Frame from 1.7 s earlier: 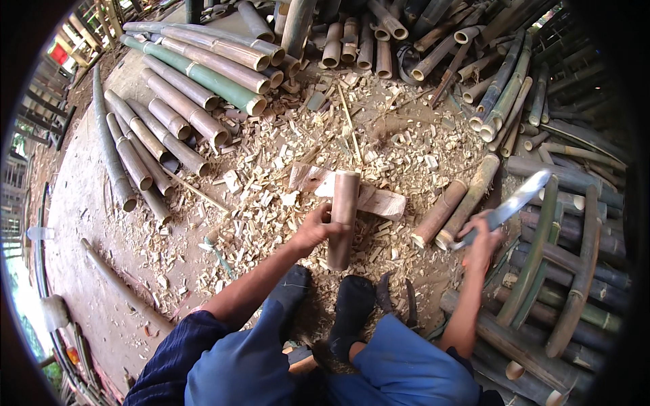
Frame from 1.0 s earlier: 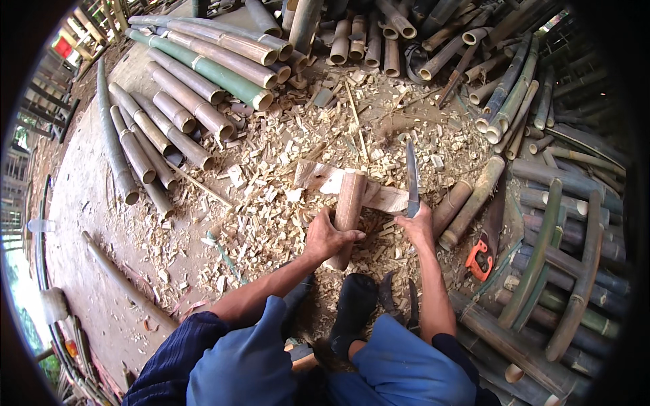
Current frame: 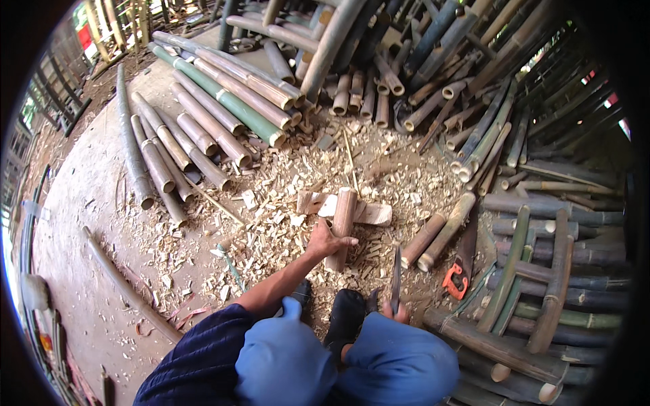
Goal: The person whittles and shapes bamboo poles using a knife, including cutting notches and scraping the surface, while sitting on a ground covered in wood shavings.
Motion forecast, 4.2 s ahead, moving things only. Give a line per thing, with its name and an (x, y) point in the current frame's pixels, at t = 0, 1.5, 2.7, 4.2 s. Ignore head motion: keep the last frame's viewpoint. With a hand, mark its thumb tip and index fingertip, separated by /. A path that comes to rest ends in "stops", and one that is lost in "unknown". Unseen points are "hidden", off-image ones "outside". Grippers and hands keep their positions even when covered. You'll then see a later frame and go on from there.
long knife: (396, 282) hidden (392, 223) hidden
long gray-brown bamboo pole: (127, 290) (234, 50) (477, 219) (431, 268)
left hand: (355, 241)/(328, 223) (215, 182)/(199, 164) (466, 258)/(467, 213) (449, 289)/(455, 267)
right hand: (385, 298)/(384, 302) (356, 314)/(355, 312) (380, 272)/(379, 253) (414, 242)/(415, 219)

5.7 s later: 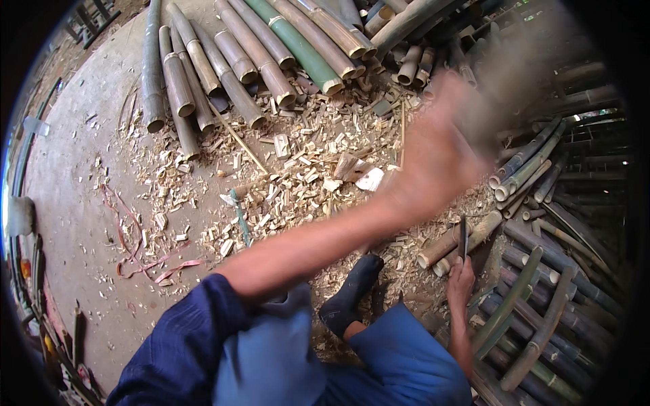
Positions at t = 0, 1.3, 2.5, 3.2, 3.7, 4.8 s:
long knife: (463, 239) (349, 115) (378, 191) (375, 192) stops
long gray-brown bamboo pole: (477, 112) (168, 193) stops
pale frayed bamboo mallet: (472, 240) (472, 249) (479, 250) (457, 208) (475, 195) (473, 213)
left hand: (489, 147)/(486, 117) (325, 142)/(318, 145) (362, 184)/(343, 176) (358, 189)/(344, 179) (357, 188)/(343, 177) (355, 195)/(341, 189)
right hand: (459, 259)/(457, 258) (461, 253)/(471, 262) (457, 285)/(460, 261) (449, 241)/(470, 211) (465, 237)/(490, 203) (447, 240)/(466, 222)

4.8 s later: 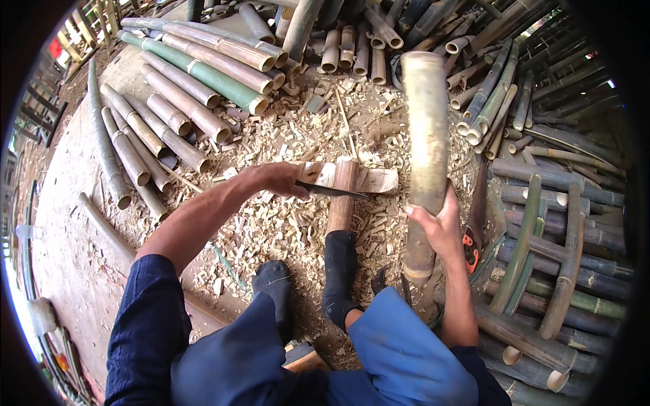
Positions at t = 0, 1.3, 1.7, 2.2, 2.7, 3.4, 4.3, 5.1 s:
long knife: (327, 190) (254, 158) (271, 164) (318, 147) (323, 166) (336, 185) (326, 187) (326, 191)
pale wooden block: (361, 179) (361, 179) (359, 177) (371, 187) stops
pale frayed bamboo mallet: (428, 167) (433, 246) (433, 246) (433, 246) (433, 246) (438, 252) (378, 203) (470, 139)
left hand: (311, 197)/(298, 196) (256, 183)/(263, 198) (270, 189)/(271, 205) (302, 168)/(293, 185) (303, 179)/(294, 188) (315, 184)/(298, 184) (318, 192)/(299, 188) (308, 196)/(288, 190)
right hand: (410, 207)/(426, 179) (348, 203)/(328, 200) (379, 194)/(381, 168) (336, 215)/(355, 206) (330, 212)/(354, 202) (425, 264)/(431, 258) (387, 239)/(396, 205) (438, 172)/(454, 133)

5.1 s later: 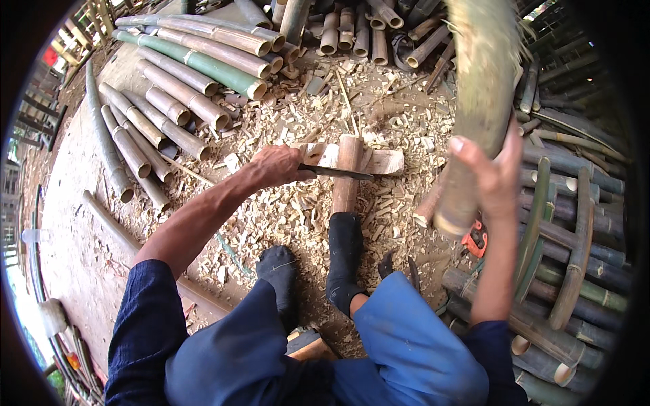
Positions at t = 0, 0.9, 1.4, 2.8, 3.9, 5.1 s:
long knife: (333, 173) (332, 173) (337, 176) (285, 164) (282, 167) (343, 170)
pale frayed bamboo mallet: (481, 112) (474, 110) (477, 118) (404, 214) stops
left hand: (315, 178)/(294, 173) (310, 179)/(290, 177) (317, 183)/(297, 180) (287, 188)/(280, 192) (282, 193)/(277, 200) (321, 173)/(304, 170)
right hand: (448, 149)/(464, 109) (443, 148)/(454, 104) (438, 178)/(455, 134) (354, 205)/(362, 199) (355, 184)/(342, 176) (387, 232)/(415, 223)

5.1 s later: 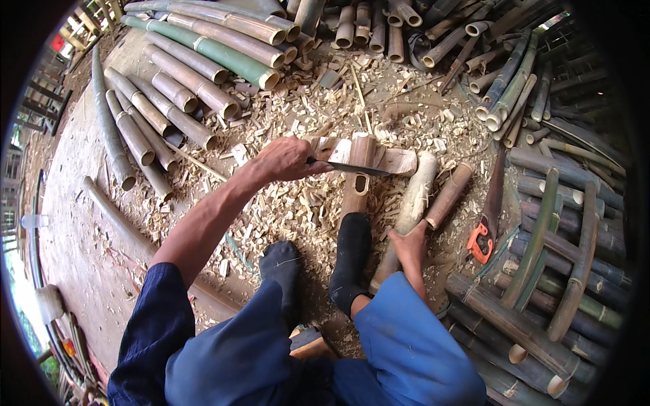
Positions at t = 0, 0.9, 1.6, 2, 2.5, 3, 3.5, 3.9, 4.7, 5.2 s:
long knife: (349, 167) (339, 170) (347, 175) (327, 199) (319, 196) (329, 195) (298, 174) (339, 195) (339, 196) (333, 190)
pale frayed bamboo mallet: (408, 218) (433, 142) (434, 187) (425, 195) (388, 205) (379, 236) (376, 208) (367, 247) (386, 229) (392, 204)
left hand: (327, 170)/(310, 166) (316, 173)/(293, 173) (313, 167)/(300, 166) (297, 206)/(291, 195) (286, 194)/(283, 196) (289, 188)/(288, 187) (287, 179)/(283, 184) (304, 194)/(295, 194) (296, 191)/(293, 189) (294, 189)/(293, 184)
right hand: (390, 232)/(418, 224) (432, 171)/(437, 127) (429, 215)/(424, 190) (415, 223)/(421, 195) (411, 215)/(400, 183) (399, 213)/(389, 196) (399, 216)/(393, 190) (392, 258)/(380, 225) (409, 211)/(397, 193) (413, 199)/(404, 186)

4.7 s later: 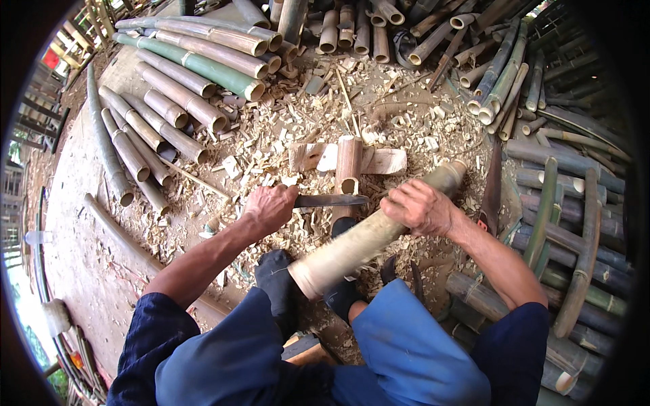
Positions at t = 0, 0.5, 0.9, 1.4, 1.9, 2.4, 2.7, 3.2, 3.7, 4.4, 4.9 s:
long knife: (329, 201) (323, 195) (298, 181) (338, 177) (336, 177) (339, 177) (305, 202) (324, 173) (322, 174) (320, 202) (311, 188)
pale frayed bamboo mallet: (376, 231) (380, 206) (394, 177) (430, 199) (415, 225) (430, 217) (430, 223) (411, 203) (393, 201) (392, 194) (376, 203)
left hand: (286, 198)/(283, 197) (284, 197)/(283, 192) (307, 199)/(301, 188) (315, 184)/(296, 185) (313, 183)/(296, 183) (319, 184)/(298, 184) (310, 204)/(286, 194) (300, 180)/(273, 182) (302, 183)/(275, 181) (291, 208)/(287, 188) (277, 191)/(273, 192)
right hand: (401, 211)/(386, 194) (404, 199)/(393, 187) (414, 201)/(418, 166) (418, 228)/(443, 189) (413, 251)/(430, 214) (422, 249)/(445, 219) (425, 253)/(440, 217) (405, 246)/(433, 202) (388, 237)/(406, 194) (395, 226)/(406, 183) (394, 218)/(379, 185)

